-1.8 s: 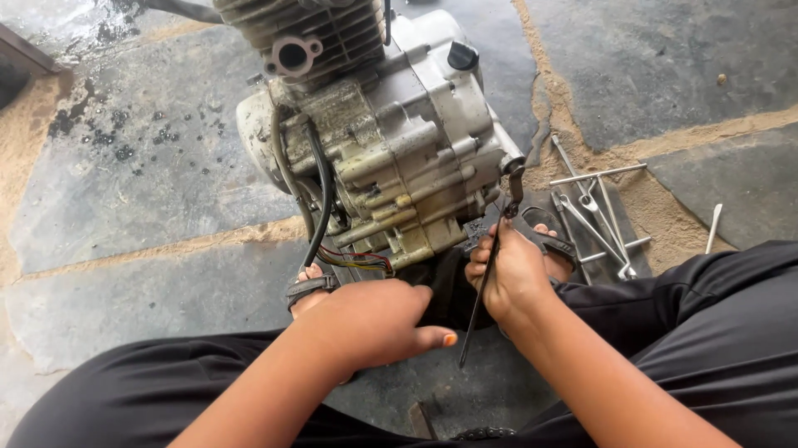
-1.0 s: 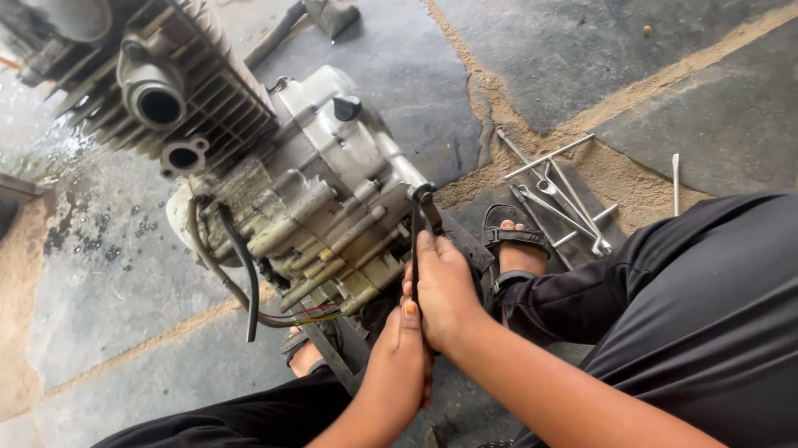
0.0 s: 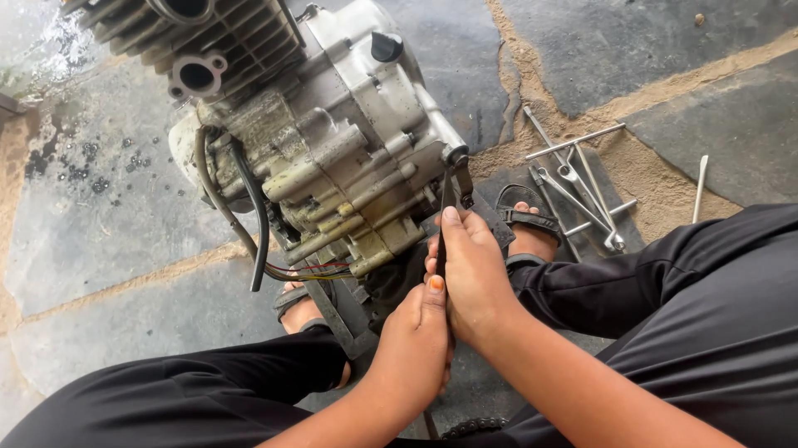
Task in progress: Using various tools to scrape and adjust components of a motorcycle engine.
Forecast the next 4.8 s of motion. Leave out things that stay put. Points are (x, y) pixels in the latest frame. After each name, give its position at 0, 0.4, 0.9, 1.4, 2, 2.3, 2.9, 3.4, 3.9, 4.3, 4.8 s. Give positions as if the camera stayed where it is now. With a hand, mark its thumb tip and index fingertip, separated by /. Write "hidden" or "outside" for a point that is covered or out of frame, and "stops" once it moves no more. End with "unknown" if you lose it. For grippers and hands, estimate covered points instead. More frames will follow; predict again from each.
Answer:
flat metal scraper blade: (441, 268) (444, 254) (446, 248) (439, 304) (526, 113) (577, 85) (569, 80) (544, 118) (495, 151) (491, 134) (485, 121)
left hand: (436, 280)/(451, 318) (439, 271)/(445, 302) (445, 264)/(466, 289) (445, 308)/(468, 337) (464, 212)/(441, 206) (418, 221)/(468, 204) (433, 197)/(454, 192) (429, 192)/(465, 181) (404, 208)/(471, 174) stops
right hand: (453, 210)/(439, 222) (454, 197)/(441, 212) (453, 189)/(444, 217) (436, 242)/(429, 264) (510, 138)/(502, 122) (486, 139)/(466, 124) (495, 134)/(483, 127) (507, 156)/(483, 139) (500, 159)/(492, 147) (505, 146)/(493, 136) (504, 130)/(489, 123)

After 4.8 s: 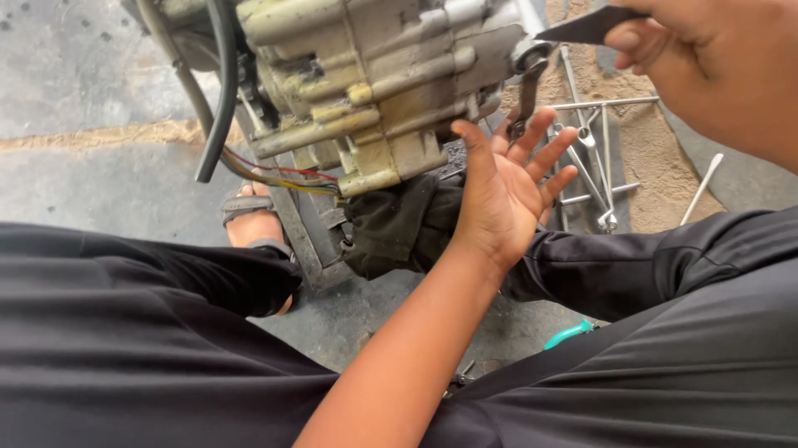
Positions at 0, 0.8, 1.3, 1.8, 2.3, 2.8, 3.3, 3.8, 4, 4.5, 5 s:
flat metal scraper blade: (596, 25) (551, 63) (551, 74) (573, 72) (584, 40) (577, 37) (571, 46) outside (598, 18) outside outside
small dark engine lever arm: (527, 96) (527, 96) (527, 96) (527, 96) (527, 96) (527, 96) (527, 96) (527, 96) (527, 96) (539, 108) (551, 107)
left hand: (453, 129)/(523, 108) (456, 124)/(522, 114) (452, 124)/(524, 115) (451, 126)/(524, 108) (445, 128)/(538, 107) (439, 128)/(541, 109) (439, 129)/(545, 107) (451, 136)/(555, 113) (466, 141)/(542, 128) (493, 137)/(514, 144) (503, 139)/(517, 160)
right hand: (619, 43)/(600, 30) (581, 61)/(578, 45) (591, 93)/(575, 74) (591, 94)/(590, 72) (616, 79)/(588, 55) (615, 58)/(588, 44) (593, 65)/(591, 43) (639, 25)/(635, 23) (617, 24)/(624, 23) outside outside

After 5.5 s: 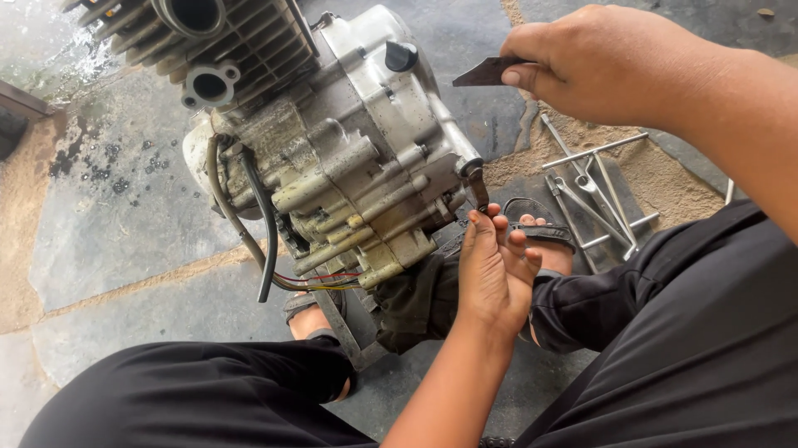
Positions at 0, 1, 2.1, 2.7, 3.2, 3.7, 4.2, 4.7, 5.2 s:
flat metal scraper blade: (493, 71) (577, 76) (415, 149) (408, 158) (397, 168) (407, 162) (396, 171) (516, 120) (498, 101)
small dark engine lever arm: (479, 192) (477, 210) stops
left hand: (472, 213)/(493, 212) (444, 218)/(463, 230) (331, 225)/(281, 166) (357, 213)/(312, 161) (362, 218)/(316, 173) (350, 221)/(301, 176) (335, 224)/(293, 168) (335, 217)/(295, 173) (193, 183)/(141, 147)
right hand: (511, 77)/(521, 65) (493, 111)/(500, 98) (433, 155)/(474, 150) (424, 172)/(467, 171) (420, 185)/(456, 177) (421, 177)/(466, 178) (406, 181)/(441, 177) (455, 82)/(470, 79) (484, 22)/(473, 47)

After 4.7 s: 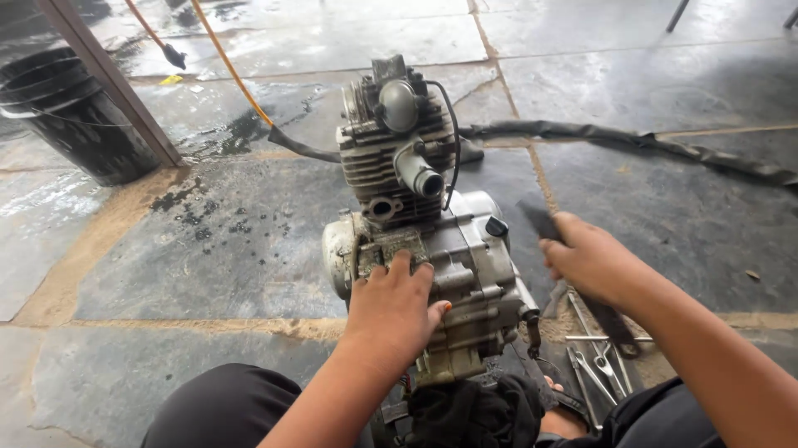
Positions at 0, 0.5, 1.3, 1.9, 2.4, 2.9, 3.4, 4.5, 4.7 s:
flat metal scraper blade: (582, 281) (569, 265) (654, 270) (570, 250) (555, 255) (572, 257) (554, 243) (562, 239) (560, 240)
left hand: (446, 307)/(421, 268) (386, 256)/(348, 223) (377, 271)/(320, 206) (388, 269)/(344, 224) (419, 261)/(384, 218) (418, 265)/(379, 219) (373, 240)/(360, 211) (401, 252)/(382, 209) (403, 252)/(380, 213)
right hand: (546, 245)/(552, 245) (571, 217)/(557, 227) (606, 232)/(618, 235) (571, 263)/(576, 255) (557, 272)/(570, 261) (564, 276)/(583, 264) (542, 259)/(559, 260) (543, 262)/(571, 265) (542, 259)/(570, 261)

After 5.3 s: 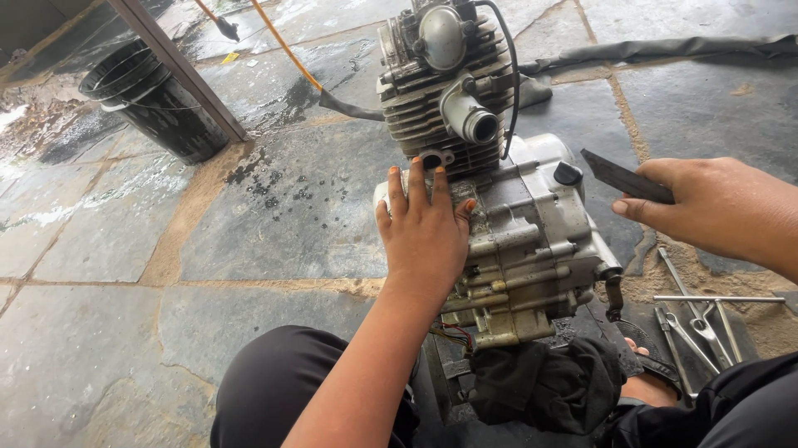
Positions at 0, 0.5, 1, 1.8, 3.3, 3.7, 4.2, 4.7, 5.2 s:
flat metal scraper blade: (641, 187) (527, 189) (492, 188) (538, 233) (521, 241) (526, 261) (500, 192) (492, 187) (483, 189)
left hand: (468, 206)/(436, 169) (420, 184)/(409, 172) (377, 184)/(356, 165) (387, 196)/(358, 178) (342, 206)/(319, 189) (345, 206)/(321, 184) (373, 208)/(343, 181) stops
right hand: (615, 212)/(654, 209) (541, 212)/(544, 183) (499, 205)/(498, 177) (494, 199)/(500, 177) (497, 192)/(497, 182) (496, 218)/(491, 199) (490, 210)/(494, 170) (487, 212)/(496, 174) (481, 213)/(490, 174)

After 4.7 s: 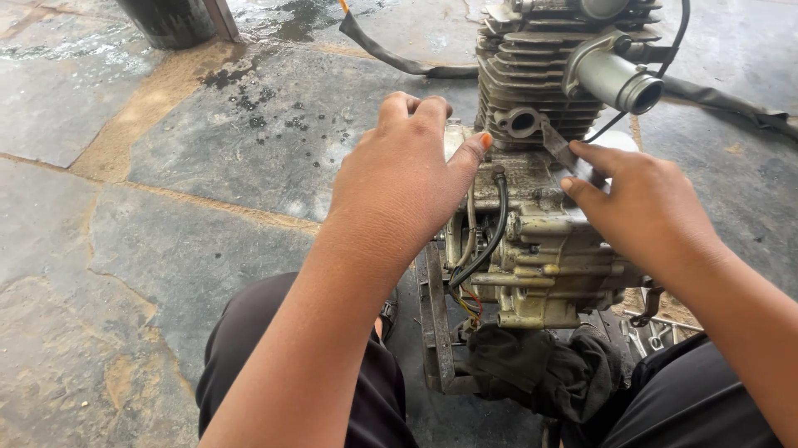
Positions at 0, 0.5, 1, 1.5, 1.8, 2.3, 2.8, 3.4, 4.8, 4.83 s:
flat metal scraper blade: (574, 159) (567, 159) (605, 215) (603, 217) (599, 220) (594, 219) (566, 150) (629, 177) (620, 167) (619, 167)
left hand: (478, 140)/(435, 99) (478, 141)/(433, 103) (478, 141)/(433, 101) (472, 148)/(429, 110) (471, 152)/(428, 108) (478, 152)/(433, 118) (482, 155)/(436, 122) (501, 161)/(460, 123) (475, 160)/(434, 120) (474, 161)/(433, 120)
right hand: (563, 184)/(577, 147) (560, 183)/(576, 145) (588, 160)/(573, 160) (584, 164)/(573, 165) (584, 164)/(569, 172) (583, 163)/(569, 165) (574, 170)/(569, 151) (562, 160)/(564, 131) (575, 164)/(578, 130) (576, 164)/(578, 131)

